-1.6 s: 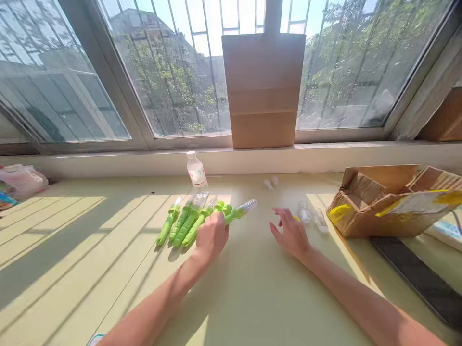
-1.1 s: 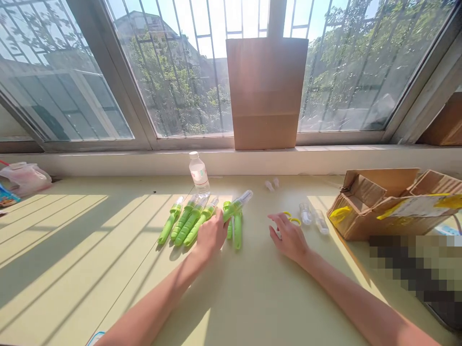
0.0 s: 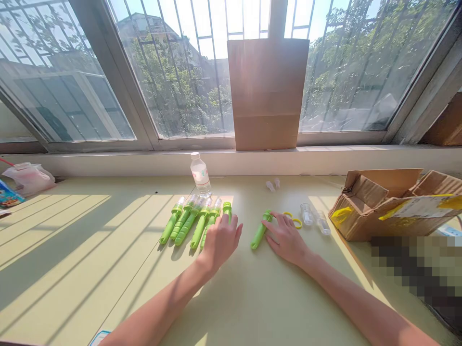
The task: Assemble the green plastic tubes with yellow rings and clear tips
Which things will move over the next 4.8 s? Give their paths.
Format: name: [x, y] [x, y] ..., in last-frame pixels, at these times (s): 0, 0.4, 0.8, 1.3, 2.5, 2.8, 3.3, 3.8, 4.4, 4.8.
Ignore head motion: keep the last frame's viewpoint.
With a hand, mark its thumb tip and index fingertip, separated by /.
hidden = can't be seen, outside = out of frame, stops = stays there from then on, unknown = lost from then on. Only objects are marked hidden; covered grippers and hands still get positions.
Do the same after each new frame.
green plastic tube: [261, 232] [253, 233] [249, 235] [252, 234] [261, 234] stops
yellow ring: [287, 216] [287, 216] [281, 221] [280, 222] [278, 225] [274, 222] stops
left hand: [239, 226]/[235, 221] [252, 247]/[252, 239] [246, 245]/[246, 228] [251, 243]/[253, 227] [255, 244]/[263, 233] [254, 243]/[261, 229] stops
right hand: [271, 234]/[263, 223] [275, 228]/[267, 221] [284, 224]/[277, 216] [282, 224]/[279, 223] [277, 217]/[276, 223] [272, 222]/[271, 221] [272, 223]/[277, 224] [271, 224]/[277, 224] [271, 227]/[277, 223] [268, 232]/[277, 225]

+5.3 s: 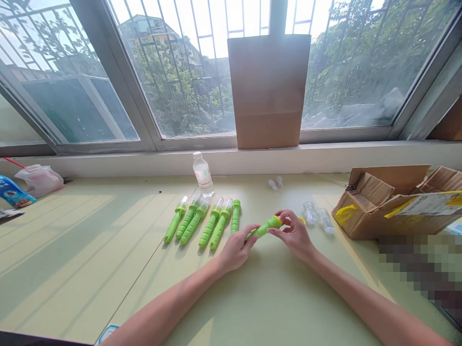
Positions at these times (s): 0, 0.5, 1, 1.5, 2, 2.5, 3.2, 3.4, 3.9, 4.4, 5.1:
left hand: [257, 236]/[261, 229] [261, 241]/[261, 228] [259, 237]/[259, 230] [260, 236]/[260, 233] [260, 235]/[261, 235] [261, 237]/[261, 234] [260, 235]/[261, 235] [259, 233]/[260, 235] [259, 233]/[258, 230] [260, 237]/[257, 235] [261, 234]/[253, 239]

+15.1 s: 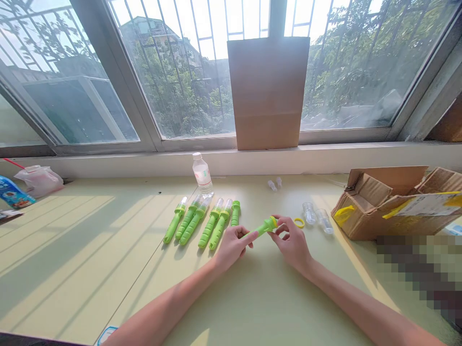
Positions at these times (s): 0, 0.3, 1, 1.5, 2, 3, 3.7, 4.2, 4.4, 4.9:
left hand: [258, 232]/[252, 244] [261, 239]/[253, 235] [259, 235]/[253, 241] [259, 234]/[253, 244] [258, 232]/[252, 245] [263, 238]/[254, 244] [257, 239]/[254, 237] [260, 237]/[254, 241] [261, 237]/[254, 245] [259, 234]/[253, 246]

